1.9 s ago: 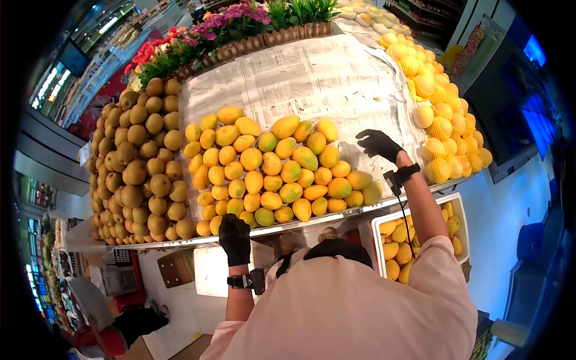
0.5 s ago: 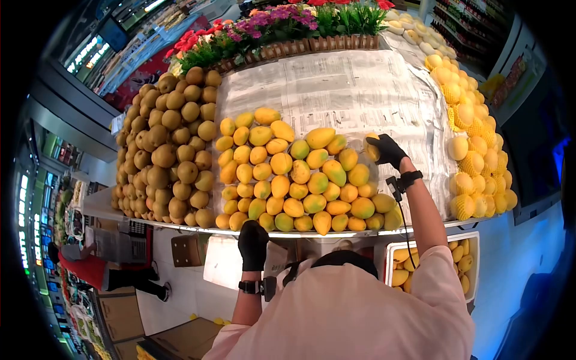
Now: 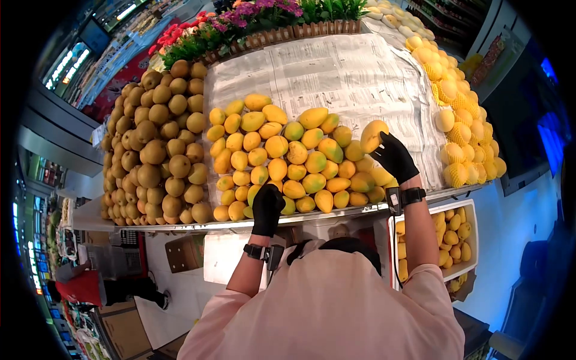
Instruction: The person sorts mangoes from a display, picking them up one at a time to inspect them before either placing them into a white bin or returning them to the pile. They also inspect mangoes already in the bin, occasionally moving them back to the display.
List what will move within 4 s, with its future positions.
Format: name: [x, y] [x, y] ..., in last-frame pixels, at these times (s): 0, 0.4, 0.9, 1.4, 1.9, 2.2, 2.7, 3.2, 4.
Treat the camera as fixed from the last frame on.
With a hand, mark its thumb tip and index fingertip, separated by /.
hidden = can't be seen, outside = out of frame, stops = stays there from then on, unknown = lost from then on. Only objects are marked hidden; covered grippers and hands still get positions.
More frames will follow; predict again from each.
yellow mango: [373, 136] [355, 162] [326, 184] [305, 189] [289, 189] [286, 188] [293, 197] [333, 211] [408, 258]
left hand: [279, 194]/[276, 190] [285, 181]/[290, 181] [321, 199]/[317, 176] [298, 202]/[291, 182] [297, 207]/[297, 190] [299, 216]/[300, 200] [289, 205]/[295, 191] [273, 202]/[282, 191] [330, 223]/[340, 215]
right hand: [386, 136]/[379, 133] [350, 175]/[351, 163] [311, 209]/[319, 190] [300, 208]/[310, 187] [310, 202]/[315, 187] [316, 204]/[319, 188] [293, 209]/[312, 183] [320, 224]/[325, 212] [407, 263]/[407, 253]

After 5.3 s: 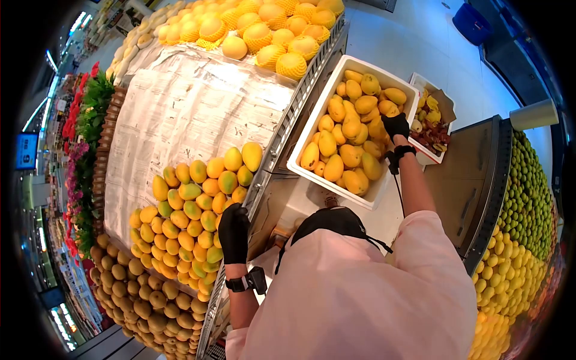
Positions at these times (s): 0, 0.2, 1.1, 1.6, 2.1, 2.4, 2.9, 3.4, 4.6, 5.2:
yellow mango with green tinge: [233, 159] [233, 159] [233, 159] [233, 159] [233, 159] [233, 159] [233, 159] [233, 159] [224, 159] [181, 168]
left hand: [235, 211]/[240, 207] [234, 214]/[237, 208] [222, 210]/[224, 212] [208, 222]/[218, 235] [200, 232]/[212, 243] [179, 235]/[192, 244] [164, 251]/[175, 260] [170, 246]/[177, 252] [170, 259]/[175, 262] [179, 219]/[175, 208]
right hand: [381, 115]/[398, 115] [382, 109]/[399, 113] [370, 117]/[368, 117] [352, 111]/[350, 116] [334, 118]/[332, 118] [322, 118]/[320, 122] [296, 136]/[295, 132] [263, 155]/[262, 148] [231, 165]/[221, 154] [190, 180]/[175, 157]

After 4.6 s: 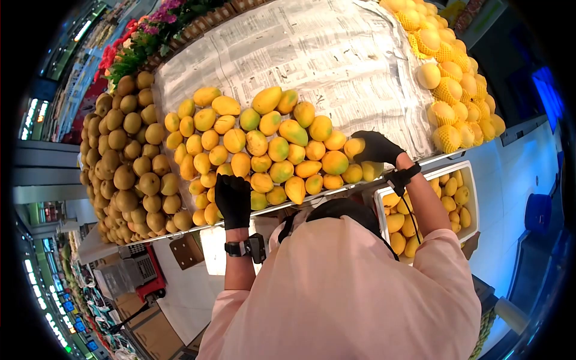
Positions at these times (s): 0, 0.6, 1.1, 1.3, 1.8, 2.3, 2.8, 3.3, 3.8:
yellow mango with green tinge: [355, 147] [344, 129] [294, 159] [280, 160] [254, 171] [263, 171] [310, 189] [419, 225] [448, 261]
left hand: [221, 176]/[226, 185] [285, 161]/[286, 145] [297, 178]/[285, 141] [286, 179]/[266, 144] [265, 194]/[259, 178] [253, 191]/[268, 169] [309, 203]/[289, 170] [344, 202]/[350, 203] [381, 216]/[383, 219]
right hand: [357, 158]/[354, 138] [340, 147]/[349, 115] [294, 180]/[295, 133] [287, 181]/[289, 131] [275, 184]/[273, 161] [277, 196]/[282, 173] [299, 204]/[308, 180] [410, 234]/[414, 225] [447, 263]/[448, 257]

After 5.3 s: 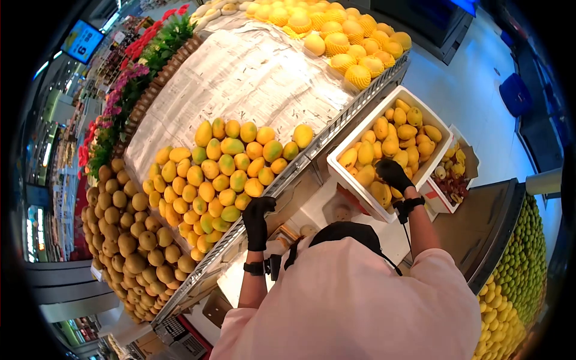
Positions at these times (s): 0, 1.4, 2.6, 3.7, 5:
long yellow mango: [302, 136] [299, 130] [245, 117] [217, 151] [246, 185]
left hand: [262, 202]/[270, 202] [210, 237]/[212, 233] [226, 166]/[218, 156] [226, 168]/[212, 160] [251, 200]/[217, 183]
right hand: [377, 170]/[377, 168] [301, 135]/[291, 121] [250, 124]/[243, 108] [230, 150]/[228, 139] [249, 198]/[249, 175]

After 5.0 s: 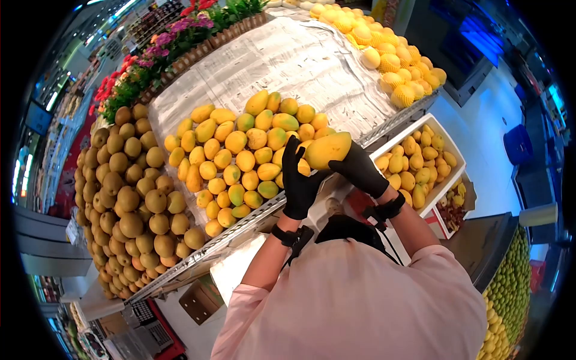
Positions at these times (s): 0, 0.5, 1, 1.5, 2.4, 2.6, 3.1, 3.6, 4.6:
long yellow mango: [328, 150] [399, 166] [441, 184] [419, 157] [407, 144] [407, 144] [407, 144] hidden hidden
left hand: [328, 167]/[298, 140] [332, 160]/[331, 146] [340, 159]/[338, 151] [354, 161]/[351, 153] [325, 171]/[323, 167] [326, 163]/[324, 162] [310, 160]/[307, 158] [259, 166]/[262, 166] [219, 178]/[229, 177]
right hand: [331, 163]/[331, 142] [400, 178]/[402, 166] [433, 190]/[441, 181] [418, 161]/[420, 152] [413, 145]/[412, 145] [413, 149]/[410, 149] [402, 151]/[399, 150] [381, 137]/[377, 138] [271, 104]/[266, 86]

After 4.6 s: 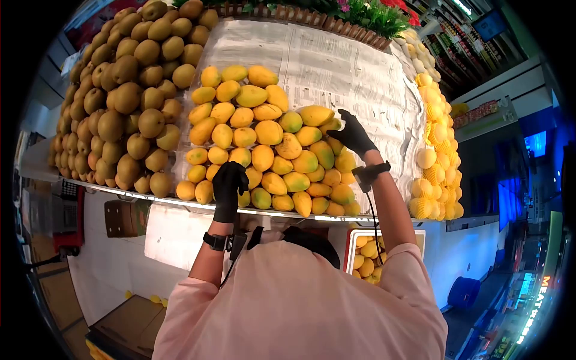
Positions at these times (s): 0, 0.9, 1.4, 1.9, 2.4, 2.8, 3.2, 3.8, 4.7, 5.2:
large yellow mango: [316, 115] [318, 110] [315, 163] [319, 173] [301, 169] [322, 182] [354, 210] [399, 262] [407, 258] hidden
left hand: [233, 165]/[241, 172] [236, 165]/[243, 168] [306, 183]/[302, 144] [313, 195]/[308, 155] [311, 209]/[310, 178] [317, 203]/[317, 168] [343, 227]/[351, 192] [357, 230]/[361, 227] [355, 240]/[356, 239] [339, 246]/[339, 243]
right hand: [329, 132]/[339, 111] [316, 123]/[323, 98] [313, 179]/[326, 143] [319, 195]/[346, 151] [338, 190]/[337, 171] [331, 203]/[338, 182] [353, 216]/[357, 199] [401, 267]/[401, 258] [411, 255]/[410, 256] [401, 241]/[406, 244]

